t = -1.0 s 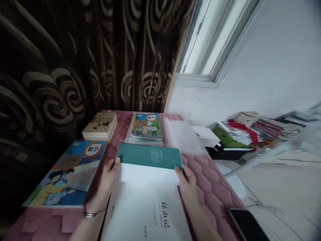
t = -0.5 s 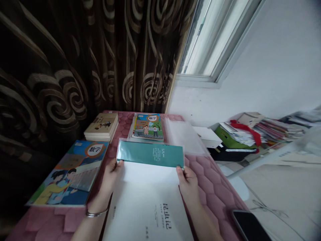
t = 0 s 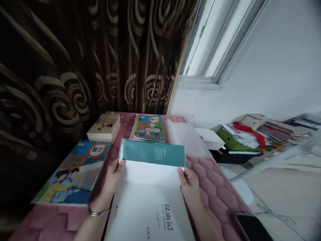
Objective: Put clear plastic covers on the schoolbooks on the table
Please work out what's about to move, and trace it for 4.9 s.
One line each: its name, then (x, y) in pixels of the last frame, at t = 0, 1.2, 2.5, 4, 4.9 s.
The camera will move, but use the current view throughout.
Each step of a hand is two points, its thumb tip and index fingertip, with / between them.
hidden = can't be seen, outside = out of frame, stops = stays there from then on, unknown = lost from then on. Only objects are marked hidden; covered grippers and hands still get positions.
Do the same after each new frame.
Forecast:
green paperback book: (150, 189) (150, 189) (150, 196) (149, 196) (148, 194)
left hand: (125, 161)/(123, 166) (127, 162)/(121, 169) (148, 144)/(152, 138) (152, 182)/(149, 170) (145, 165)/(142, 155)
right hand: (178, 169)/(178, 175) (179, 168)/(178, 175) (178, 167)/(179, 173) (166, 165)/(166, 159) (154, 175)/(153, 166)

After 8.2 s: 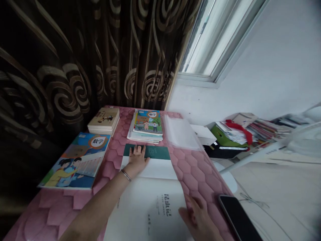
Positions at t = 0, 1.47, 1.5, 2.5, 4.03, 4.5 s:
left hand: (148, 157)/(143, 147) (128, 163)/(127, 154) (128, 163)/(127, 155) (129, 163)/(126, 155) (170, 169)/(165, 158) (167, 166)/(165, 160)
right hand: (185, 205)/(182, 196) (158, 154)/(161, 148) (157, 154)/(160, 148) (130, 153)/(124, 150) (166, 148)/(170, 151) (165, 147)/(168, 151)

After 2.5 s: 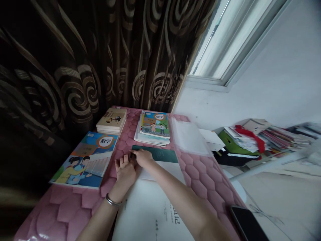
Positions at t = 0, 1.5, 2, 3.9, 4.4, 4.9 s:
green paperback book: (154, 189) (154, 189) (154, 189) (153, 180) (150, 177) (148, 176)
clear plastic book cover: (155, 155) (155, 155) (155, 155) (121, 172) (118, 172) (118, 174)
left hand: (136, 164)/(132, 157) (178, 174)/(173, 162) (174, 170)/(172, 164) (124, 163)/(117, 162) (120, 163)/(116, 163) (124, 165)/(120, 164)
right hand: (137, 155)/(131, 151) (173, 151)/(177, 155) (173, 150)/(175, 155) (187, 155)/(185, 157) (171, 155)/(169, 149) (148, 160)/(151, 151)

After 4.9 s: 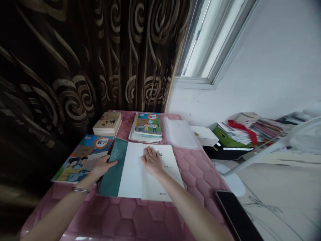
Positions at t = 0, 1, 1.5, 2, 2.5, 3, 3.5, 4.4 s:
green paperback book: (142, 170) (161, 171) (161, 169) (164, 169) (164, 170) (159, 170) (156, 171) (153, 171)
clear plastic book cover: (113, 168) (143, 163) (163, 161) (174, 167) (173, 170) (168, 170) (164, 171) (164, 169)
left hand: (119, 161)/(116, 161) (138, 144)/(147, 140) (167, 152)/(163, 142) (178, 169)/(174, 157) (149, 165)/(146, 157) (142, 159)/(140, 157) (141, 166)/(137, 159) (162, 165)/(159, 155)
right hand: (142, 156)/(146, 148) (145, 150)/(145, 141) unknown

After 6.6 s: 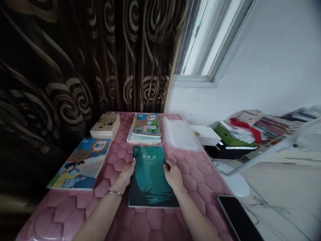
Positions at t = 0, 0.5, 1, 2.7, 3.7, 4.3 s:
green paperback book: (151, 174) (153, 173) (149, 173) (146, 168) (148, 175) (148, 175)
left hand: (137, 158)/(138, 163) (141, 161)/(140, 159) (133, 164)/(132, 161) (128, 151)/(132, 157) (145, 167)/(145, 155) (124, 190)/(128, 175)
right hand: (166, 165)/(165, 160) (168, 158)/(166, 157) (162, 159)/(162, 167) (148, 186)/(145, 186) (143, 165)/(143, 157) (168, 179)/(167, 168)

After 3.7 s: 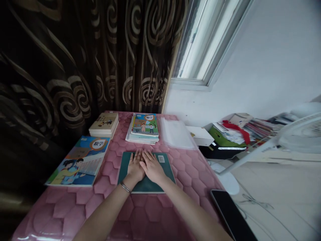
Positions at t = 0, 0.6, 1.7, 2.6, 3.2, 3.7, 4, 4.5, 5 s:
left hand: (144, 164)/(144, 153) (123, 186)/(127, 171) (127, 170)/(125, 159) (126, 171)/(125, 159) (127, 170)/(125, 159) (125, 189)/(129, 177) (121, 192)/(130, 180) (122, 188)/(127, 179) (123, 177)/(128, 172)
right hand: (142, 161)/(142, 154) (166, 175)/(164, 165) (170, 131)/(168, 134) (163, 127)/(163, 125) (169, 192)/(164, 181) (169, 191)/(163, 182) (170, 190)/(163, 182) (170, 188)/(163, 181) (174, 166)/(169, 167)

